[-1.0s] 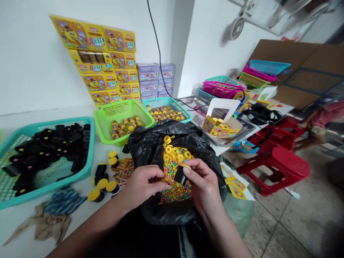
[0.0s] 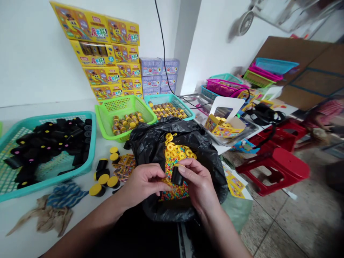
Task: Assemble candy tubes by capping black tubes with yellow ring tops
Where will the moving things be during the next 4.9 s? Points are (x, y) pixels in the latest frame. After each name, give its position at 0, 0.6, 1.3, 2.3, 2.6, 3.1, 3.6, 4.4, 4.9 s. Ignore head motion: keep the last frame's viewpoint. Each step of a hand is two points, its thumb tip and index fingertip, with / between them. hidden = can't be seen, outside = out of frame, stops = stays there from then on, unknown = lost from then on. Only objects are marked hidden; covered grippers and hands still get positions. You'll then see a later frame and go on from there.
left hand: (172, 188)/(165, 186) (169, 184)/(167, 184) (173, 185)/(165, 181) (175, 176)/(173, 177) (176, 177)/(175, 175) (176, 174)/(178, 175) (175, 177)/(179, 176) (177, 176)/(179, 176) (175, 173)/(174, 176)
right hand: (179, 167)/(180, 166) (179, 163)/(180, 165) (173, 167)/(176, 166) (173, 169)/(179, 166) (173, 167)/(180, 164) (174, 167)/(179, 167) (178, 168)/(184, 167) stops

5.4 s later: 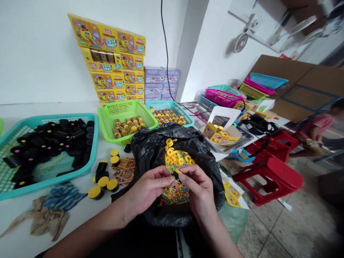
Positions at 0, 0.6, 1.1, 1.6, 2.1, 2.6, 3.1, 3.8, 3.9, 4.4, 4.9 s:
black tube with yellow cap: (177, 176) (176, 178) (176, 174) (173, 175) (174, 174) (173, 174) (172, 171) (175, 174) (175, 175) (172, 174) (128, 125)
colorful printed label: (173, 187) (168, 185) (172, 171) (172, 171) (173, 170) (172, 169) (172, 167) (174, 170) (174, 171) hidden hidden
left hand: (175, 179)/(171, 180) (173, 177)/(171, 177) (173, 165)/(173, 165) (175, 166)/(174, 166) (173, 163)/(175, 165) (173, 165)/(178, 170) (171, 162)/(176, 167) (175, 172)/(176, 174) (176, 173)/(176, 175) (173, 166)/(169, 166) (134, 121)/(131, 123)
right hand: (181, 175)/(182, 173) (172, 184)/(174, 173) (175, 180)/(178, 168) (177, 183)/(177, 175) (175, 183)/(176, 170) (178, 179)/(173, 172) (178, 178)/(175, 169) (179, 179)/(176, 171) (179, 179)/(176, 171) (180, 183)/(176, 174) (176, 178)/(173, 178)

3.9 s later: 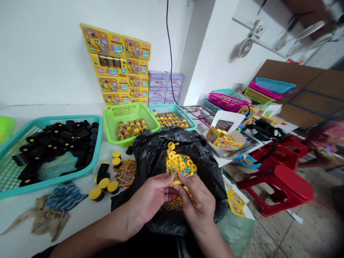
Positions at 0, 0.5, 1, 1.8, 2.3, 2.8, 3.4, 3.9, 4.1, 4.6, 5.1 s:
black tube with yellow cap: (176, 179) (172, 178) (130, 127) hidden hidden hidden hidden hidden hidden hidden hidden
left hand: (176, 177)/(177, 179) (174, 171)/(170, 170) (136, 123)/(133, 125) (109, 187)/(106, 181) (130, 162)/(129, 168) (68, 201)/(71, 198) (131, 171)/(128, 172) (128, 176)/(124, 173) (129, 174)/(126, 169) (131, 167)/(127, 164) (132, 161)/(129, 169)
right hand: (180, 184)/(177, 175) (181, 188)/(177, 179) (177, 183)/(174, 182) (177, 183)/(178, 184) (172, 186)/(173, 186) unknown

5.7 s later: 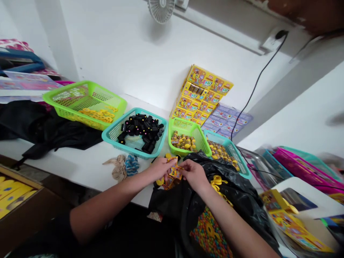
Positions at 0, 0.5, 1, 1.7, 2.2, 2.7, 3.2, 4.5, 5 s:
colorful printed label: (175, 171) (164, 164) (158, 170) (156, 173) (155, 172) (149, 176) (155, 177) (154, 188) (151, 180)
left hand: (178, 160)/(172, 172) (172, 168)/(164, 174) (167, 159)/(164, 167) (157, 168)/(155, 169) (155, 169)/(151, 175) (151, 177)/(144, 176) (154, 180)/(150, 181) (158, 181)/(155, 181) (155, 169)/(151, 177)
right hand: (180, 171)/(179, 169) (172, 162)/(170, 165) (176, 168)/(174, 169) (157, 169)/(163, 170) (158, 170)/(161, 173) (159, 182)/(162, 178) (163, 179)/(165, 175) (162, 173)/(166, 175) (163, 177)/(162, 175)

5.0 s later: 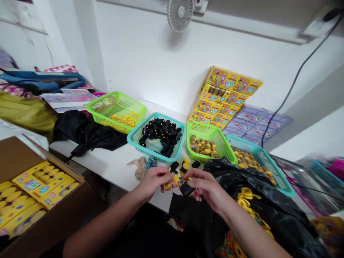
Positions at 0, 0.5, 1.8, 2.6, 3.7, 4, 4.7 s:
colorful printed label: (173, 184) (175, 187) (177, 187) (176, 193) (177, 196) (178, 194) (181, 186)
left hand: (177, 174)/(171, 181) (177, 179)/(176, 185) (180, 189)/(176, 184) (180, 186)/(181, 187) (184, 188)/(183, 188) (182, 185)/(182, 188) (181, 177)/(188, 188)
right hand: (185, 182)/(184, 180) (180, 190)/(179, 189) (183, 182)/(188, 180) (183, 182)/(187, 181) (184, 188)/(183, 182) (186, 189)/(184, 181) (184, 191)/(183, 182)

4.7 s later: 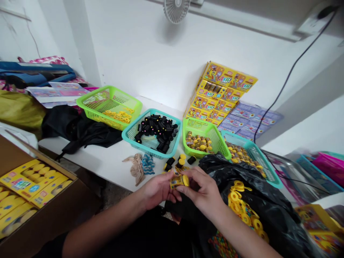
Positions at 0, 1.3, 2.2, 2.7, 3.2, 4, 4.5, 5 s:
black tube with yellow cap: (180, 181) (184, 173) (181, 177) (185, 179) (189, 182) (189, 137) hidden hidden
colorful printed label: (176, 181) (183, 169) hidden hidden hidden hidden hidden hidden
left hand: (176, 172)/(184, 183) (179, 166)/(183, 168) (182, 170)/(184, 176) unknown
right hand: (179, 186)/(179, 177) (185, 179)/(184, 170) (186, 179)/(182, 180) unknown

